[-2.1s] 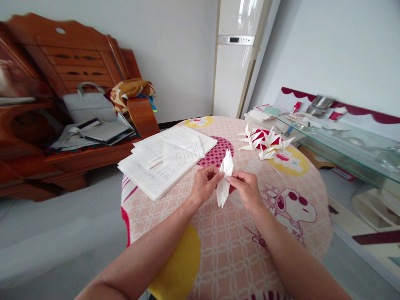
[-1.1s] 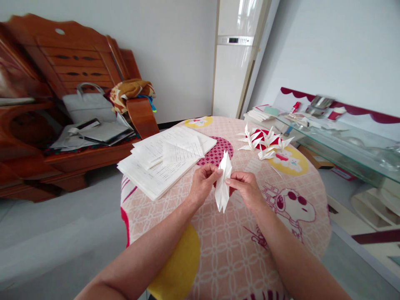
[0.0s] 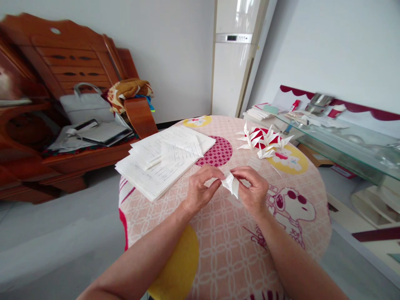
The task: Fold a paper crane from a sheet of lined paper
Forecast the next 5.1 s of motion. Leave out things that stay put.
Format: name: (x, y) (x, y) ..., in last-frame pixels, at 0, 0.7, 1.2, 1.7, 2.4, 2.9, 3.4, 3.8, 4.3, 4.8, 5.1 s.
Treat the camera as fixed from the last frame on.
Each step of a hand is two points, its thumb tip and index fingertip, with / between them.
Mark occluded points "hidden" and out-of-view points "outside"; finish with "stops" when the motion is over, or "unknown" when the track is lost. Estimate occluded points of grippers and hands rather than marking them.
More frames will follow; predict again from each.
partly folded white paper crane: (231, 184) (227, 172) (227, 173) (225, 175) (224, 177) (226, 174) (226, 179) stops
left hand: (222, 179)/(225, 180) (225, 175)/(220, 178) (224, 176)/(220, 180) (224, 175)/(218, 179) (224, 175)/(220, 178) (224, 177)/(225, 177) (230, 178)/(223, 181) (227, 174)/(220, 181) (227, 174)/(222, 177) (228, 176)/(223, 183) (225, 175)/(219, 183)
right hand: (234, 178)/(230, 177) (229, 179)/(229, 184) (228, 180)/(229, 184) (229, 179)/(227, 184) (226, 181)/(226, 179) (225, 181)/(227, 183) (228, 176)/(230, 182) stops

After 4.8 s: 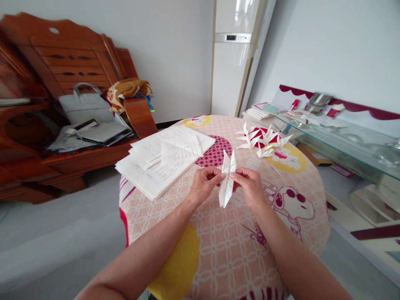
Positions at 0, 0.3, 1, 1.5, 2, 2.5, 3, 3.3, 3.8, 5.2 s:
partly folded white paper crane: (227, 178) (225, 179) (225, 181) (225, 181) (224, 188) (220, 192) (222, 190) (222, 190) (221, 190) (227, 205)
left hand: (227, 175)/(222, 181) (224, 174)/(219, 182) (227, 176)/(215, 171) (227, 176)/(218, 171) (225, 175)/(220, 178) (223, 175)/(215, 176) (224, 174)/(217, 175) (225, 175)/(217, 180) (225, 176)/(217, 181) (220, 179)/(222, 176)
right hand: (230, 174)/(232, 179) (228, 175)/(231, 180) (226, 177)/(226, 180) (226, 178)/(225, 179) (220, 186)/(222, 188) (218, 190)/(221, 192) (219, 187)/(221, 189) (220, 187)/(221, 189) (218, 187)/(221, 190) (224, 203)/(224, 202)

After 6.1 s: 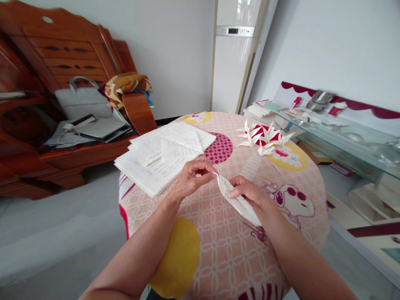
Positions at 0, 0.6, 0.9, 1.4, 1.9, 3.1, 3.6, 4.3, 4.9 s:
partly folded white paper crane: (236, 199) (229, 197) (228, 196) (226, 194) (230, 186) (229, 180) (227, 179) (225, 180) (224, 182)
left hand: (217, 175)/(216, 177) (221, 170)/(219, 179) (224, 174)/(219, 179) (222, 174)/(218, 178) (224, 172)/(223, 174) (231, 174)/(223, 177) (228, 173)/(221, 179) stops
right hand: (231, 198)/(226, 196) (224, 194)/(223, 194) (224, 194)/(223, 194) (221, 192)/(224, 194) (231, 187)/(228, 188) (228, 172)/(230, 182) (228, 172)/(230, 184) (225, 176)/(227, 183) (225, 175)/(226, 180)

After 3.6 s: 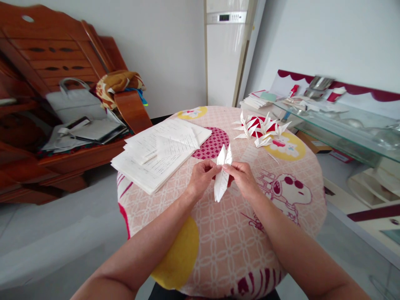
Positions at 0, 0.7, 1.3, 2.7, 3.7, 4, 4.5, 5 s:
left hand: (223, 166)/(217, 173) (222, 165)/(213, 172) (223, 166)/(217, 172) (227, 173)/(218, 177) (220, 163)/(215, 171) (221, 166)/(216, 167) (217, 171)/(216, 161) (214, 176)/(221, 177)
right hand: (223, 165)/(226, 177) (221, 169)/(222, 176) (220, 168)/(222, 174) (229, 163)/(232, 170) (220, 170)/(222, 178) (219, 168)/(221, 175) (221, 169)/(224, 178) (229, 177)/(221, 178)

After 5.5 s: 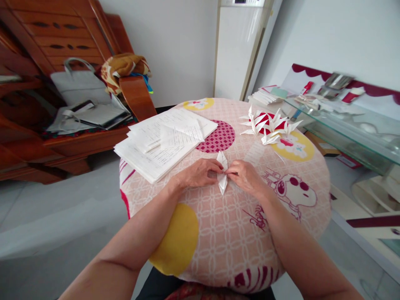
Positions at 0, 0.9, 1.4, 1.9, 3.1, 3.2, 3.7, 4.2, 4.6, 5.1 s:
left hand: (217, 181)/(226, 178) (220, 166)/(214, 172) (220, 164)/(216, 170) (219, 166)/(216, 169) (217, 165)/(217, 162) (218, 165)/(220, 162) (219, 164)/(224, 165) (221, 167)/(224, 165) (217, 169)/(221, 163) (215, 168)/(220, 167)
right hand: (229, 174)/(224, 178) (227, 169)/(231, 176) (227, 167)/(229, 173) (226, 166)/(226, 171) (225, 165)/(227, 169) (226, 165)/(227, 169) (228, 168)/(227, 170) (229, 168)/(227, 169) (229, 166)/(228, 169) (228, 165)/(229, 172)

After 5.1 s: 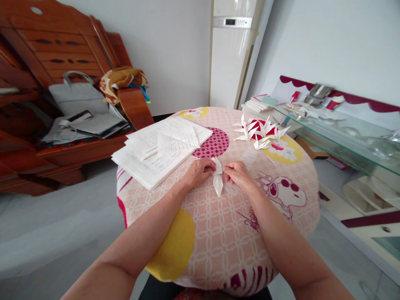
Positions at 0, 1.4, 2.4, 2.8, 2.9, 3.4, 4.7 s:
left hand: (211, 173)/(215, 172) (215, 165)/(214, 159) (214, 184)/(220, 179) (214, 184)/(219, 180) (215, 182)/(219, 180) (214, 178)/(215, 182) (216, 182)/(218, 186)
right hand: (223, 170)/(224, 177) (218, 166)/(215, 160) (226, 181)/(220, 181) (225, 184)/(221, 185) (225, 183)/(220, 184) (223, 181)/(221, 185) (221, 184)/(222, 188)

